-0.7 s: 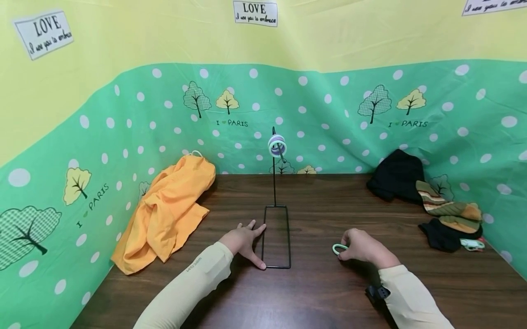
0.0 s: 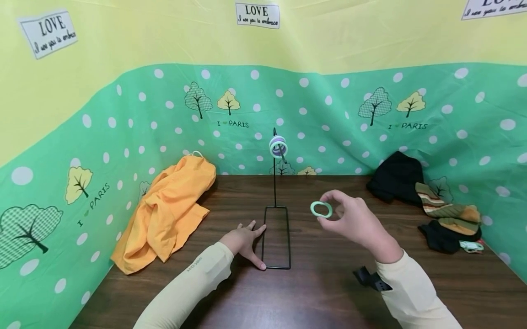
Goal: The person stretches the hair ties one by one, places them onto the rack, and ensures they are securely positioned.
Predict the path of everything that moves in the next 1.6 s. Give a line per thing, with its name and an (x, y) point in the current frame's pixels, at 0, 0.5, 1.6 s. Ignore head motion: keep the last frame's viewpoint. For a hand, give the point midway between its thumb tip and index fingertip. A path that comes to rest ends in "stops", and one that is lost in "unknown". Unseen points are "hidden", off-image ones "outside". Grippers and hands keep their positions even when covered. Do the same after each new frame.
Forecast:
light green hair tie ring: (321, 209) (298, 180) (279, 151)
right hand: (330, 214) (308, 183) (290, 154)

